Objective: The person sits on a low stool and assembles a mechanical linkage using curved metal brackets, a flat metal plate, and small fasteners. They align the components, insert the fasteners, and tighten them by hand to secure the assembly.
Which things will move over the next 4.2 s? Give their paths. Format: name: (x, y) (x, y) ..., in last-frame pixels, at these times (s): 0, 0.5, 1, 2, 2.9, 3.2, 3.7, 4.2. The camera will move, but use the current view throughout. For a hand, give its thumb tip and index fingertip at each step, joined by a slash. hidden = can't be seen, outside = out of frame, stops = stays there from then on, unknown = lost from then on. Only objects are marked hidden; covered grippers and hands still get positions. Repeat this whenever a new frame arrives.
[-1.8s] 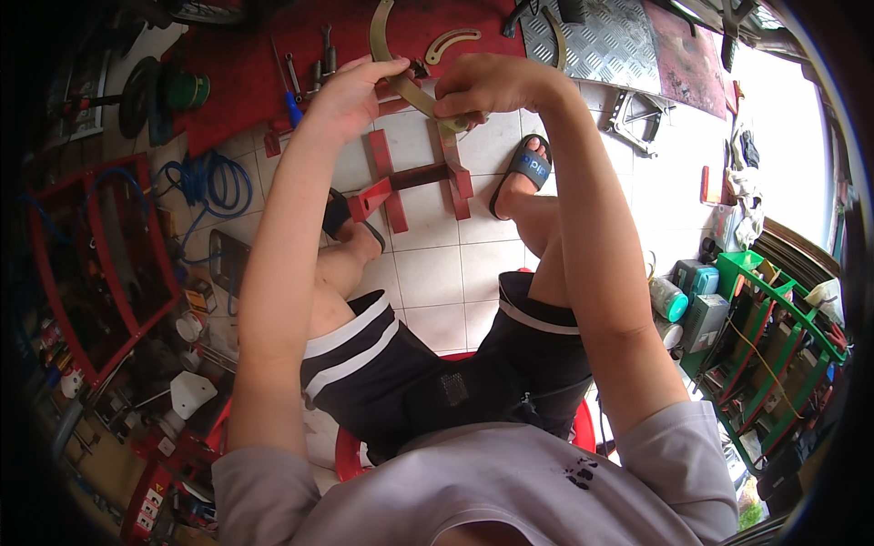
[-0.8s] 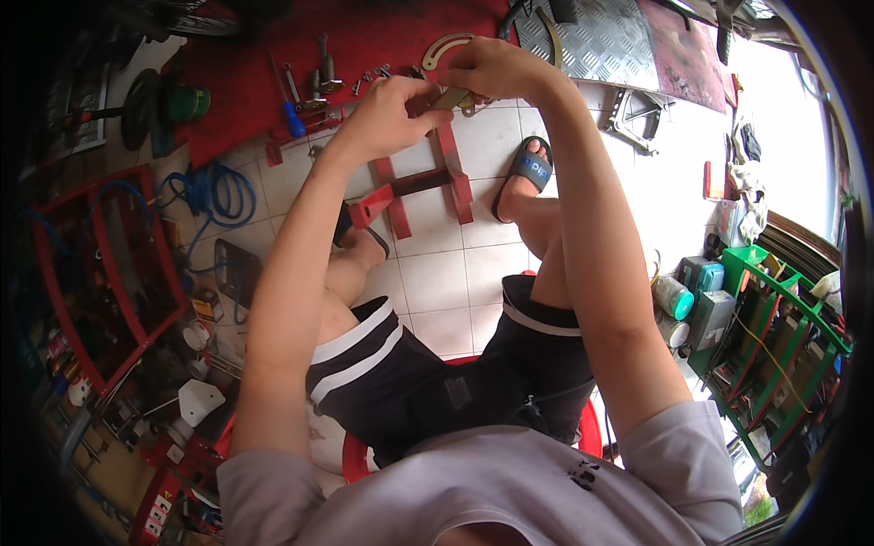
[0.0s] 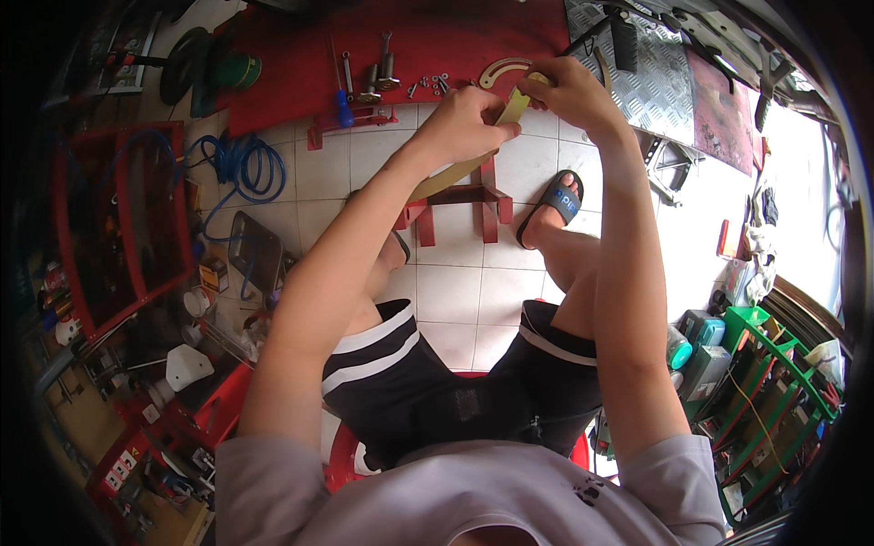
long curved brass-colored metal strip: (474, 160) (466, 153) (423, 108) (441, 53) (445, 34) (450, 31) stops
bent brass-colored metal bracket with lugs: (539, 93) (532, 95) (541, 69) (591, 67) (587, 63) (581, 57) (532, 40) (470, 65)
long threaded bolt with brass clamp head: hidden hidden (522, 99) (603, 87) (637, 55) (629, 48) (590, 38) hidden
left hand: (514, 129)/(504, 128) (505, 118)/(498, 124) (443, 69)/(446, 83) (382, 68)/(394, 64) (424, 51)/(423, 60) (433, 56)/(429, 62) (502, 48)/(516, 48) (449, 67)/(451, 64)
right hand: (523, 85)/(520, 83) (523, 72)/(527, 91) (568, 41)/(538, 46) (618, 49)/(593, 46) (642, 58)/(630, 49) (636, 50)/(623, 38) (594, 39)/(581, 25) (554, 34)/(512, 39)

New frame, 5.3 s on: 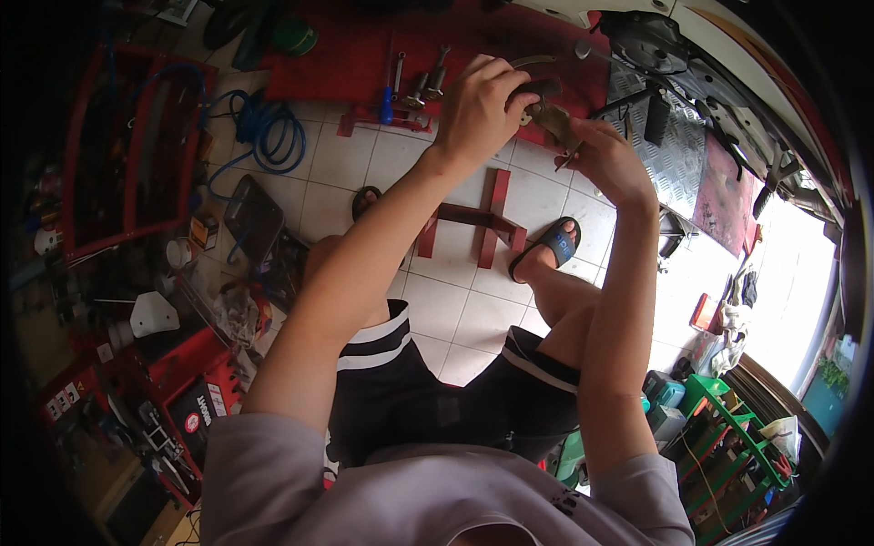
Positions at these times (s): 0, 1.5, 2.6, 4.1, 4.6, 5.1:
bent brass-colored metal bracket with lugs: (546, 112) (601, 126) (616, 145) (620, 147) (563, 131) (563, 119)
long threaded bolt with brass clamp head: (565, 160) (574, 195) (573, 121) (495, 80) (491, 105) (490, 100)
left hand: (529, 94)/(527, 77) (584, 197)/(581, 202) (574, 107)/(581, 108) (490, 71)/(482, 69) (480, 97)/(470, 99) (484, 92)/(466, 106)
right hand: (572, 122)/(548, 127) (613, 118)/(608, 134) (629, 138)/(618, 139) (626, 116)/(613, 129) (552, 99)/(559, 114) (556, 95)/(568, 108)

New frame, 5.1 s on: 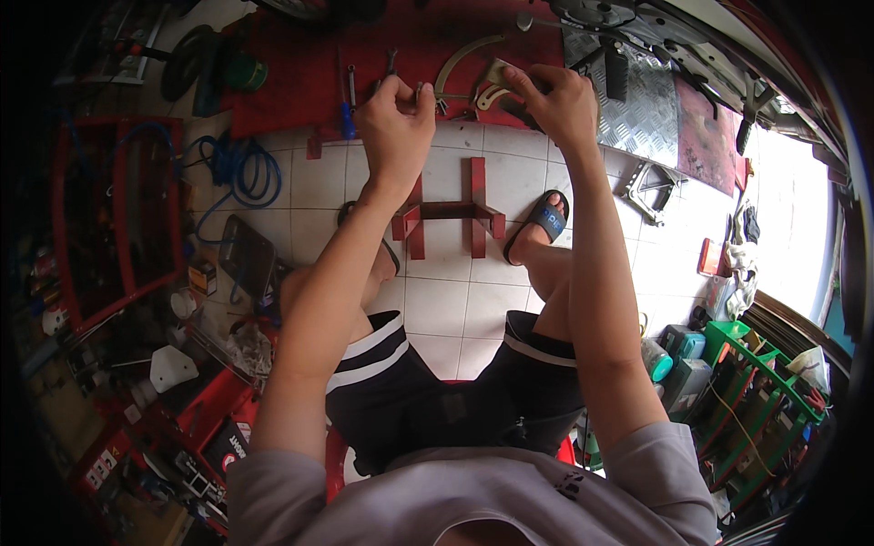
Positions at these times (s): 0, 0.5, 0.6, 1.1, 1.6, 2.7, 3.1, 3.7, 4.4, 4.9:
bent brass-colored metal bracket with lugs: (516, 96) (518, 103) (520, 102) (528, 103) (527, 111) stops
long threaded bolt with brass clamp head: (437, 94) (455, 104) (457, 103) (460, 96) (458, 106) (458, 107) (461, 104) (468, 106) (469, 108) (463, 113)
left hand: (429, 88)/(415, 105) (442, 92)/(426, 108) (444, 92)/(427, 106) (440, 82)/(433, 96) (438, 109)/(441, 79) (434, 116)/(443, 84) (436, 105)/(444, 79) (447, 99)/(457, 73) (436, 112)/(462, 77) (445, 109)/(453, 99)
right hand: (502, 73)/(520, 83) (506, 85)/(530, 88) (507, 82)/(531, 88) (513, 78)/(536, 96) (509, 91)/(537, 102) (511, 89)/(532, 98) (515, 88)/(533, 99) (518, 87)/(534, 99) (521, 84)/(538, 97) (515, 92)/(535, 101)

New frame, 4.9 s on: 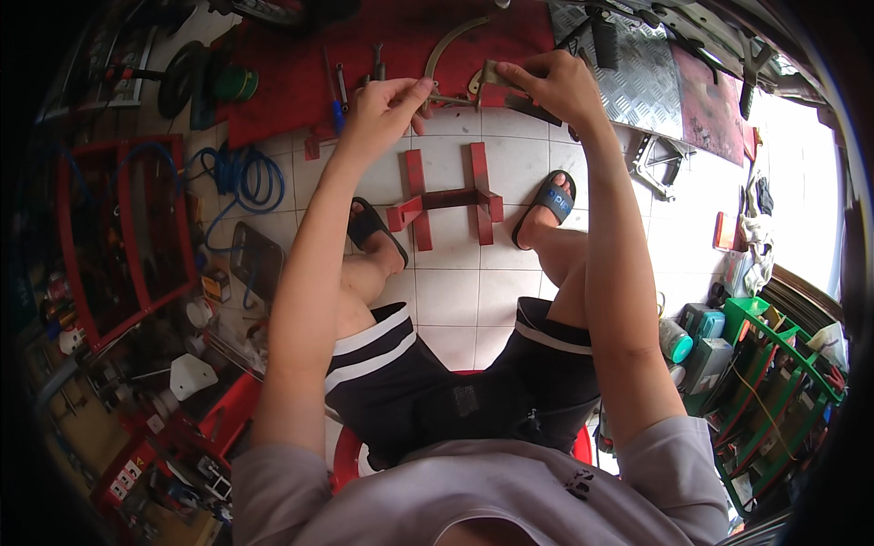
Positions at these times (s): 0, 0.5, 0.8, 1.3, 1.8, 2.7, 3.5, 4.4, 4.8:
bent brass-colored metal bracket with lugs: (516, 90) (518, 87) (520, 87) (520, 87) (536, 84) stops
long threaded bolt with brass clamp head: (447, 98) (445, 93) (449, 93) (450, 96) (480, 91) (479, 92) (464, 98) (457, 92) (457, 88)
left hand: (427, 96)/(436, 85) (419, 93)/(433, 74) (421, 84)/(435, 69) (430, 89)/(441, 79) (459, 111)/(466, 66) (468, 112)/(473, 74) (448, 94)/(449, 91) (437, 89)/(447, 90) (435, 87)/(449, 78)
right hand: (497, 70)/(522, 78) (499, 65)/(525, 77) (501, 65)/(527, 76) (501, 64)/(526, 75) (523, 45)/(536, 73) (525, 47)/(539, 67) (532, 61)/(538, 68) stops

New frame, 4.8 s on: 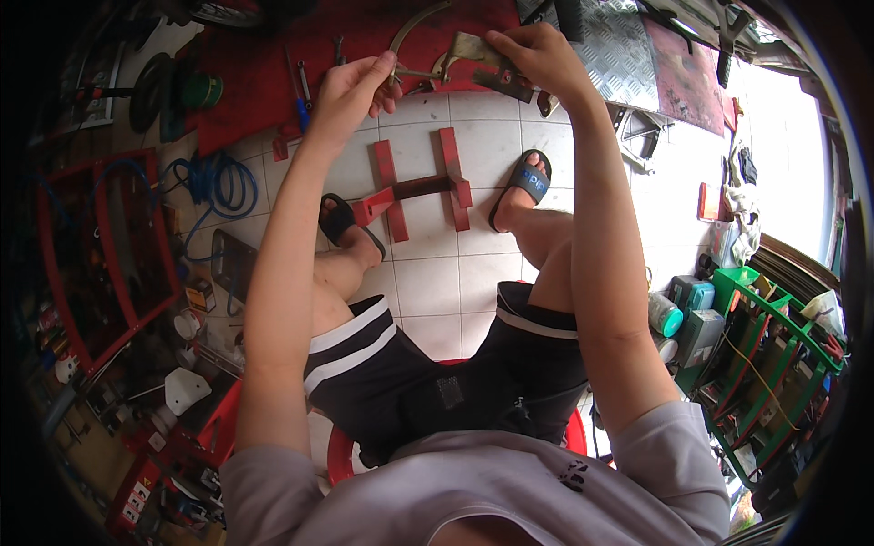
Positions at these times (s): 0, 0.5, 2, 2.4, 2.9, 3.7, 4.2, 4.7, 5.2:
bent brass-colored metal bracket with lugs: (493, 67) (494, 68) (496, 67) (483, 104) (480, 86) stops
long threaded bolt with brass clamp head: (412, 74) (416, 77) (419, 80) (404, 75) (413, 71) (424, 90) (433, 92) stops
left hand: (389, 75)/(405, 64) (393, 62)/(405, 52) (401, 56)/(417, 58) (389, 52)/(404, 54) (399, 69)/(399, 58) (413, 86)/(422, 65) (417, 103)/(424, 72) (422, 93)/(420, 71) (427, 91)/(427, 61)
right hand: (486, 38)/(493, 47) (488, 37)/(496, 45) (487, 34)/(501, 47) (445, 66)/(448, 77) (446, 49)/(448, 65) (451, 53)/(463, 65) (456, 53)/(465, 64) (456, 53)/(467, 64) (453, 43)/(468, 75)

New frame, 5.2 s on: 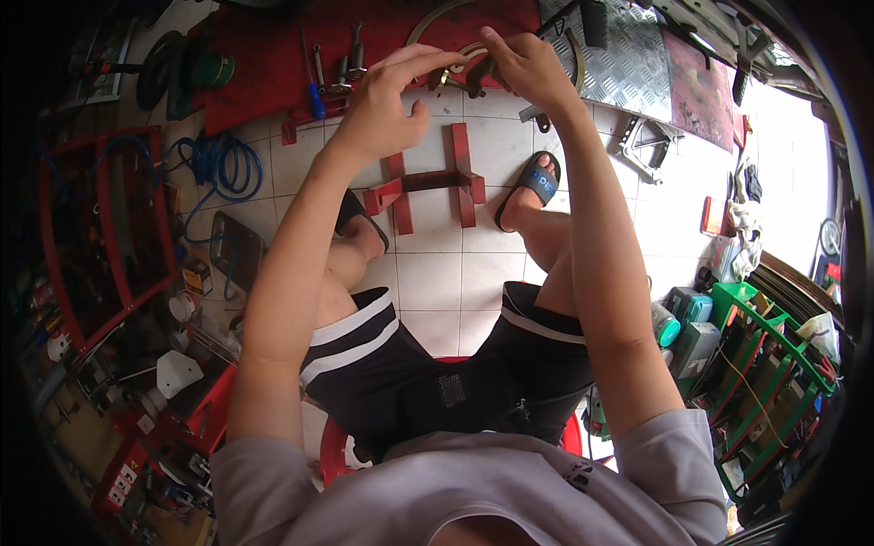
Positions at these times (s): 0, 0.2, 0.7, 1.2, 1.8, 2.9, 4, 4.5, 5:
long threaded bolt with brass clamp head: (456, 82) (453, 77) (455, 88) (461, 86) (461, 89) (461, 90) (465, 89) (470, 94) (463, 89)
left hand: (452, 82)/(455, 52) (441, 77)/(434, 68) (439, 79)/(444, 60) (442, 85)/(441, 63) (446, 92)/(455, 62) (433, 101)/(439, 75) (437, 97)/(443, 78) (451, 85)/(454, 61) (442, 77)/(443, 55)
right hand: (480, 37)/(491, 70) (488, 42)/(490, 81) (483, 51)/(491, 82) (487, 53)/(493, 70) (490, 50)/(495, 67) (487, 56)/(489, 66) (492, 53)/(484, 65) (497, 54)/(488, 64) (488, 50)/(497, 69)

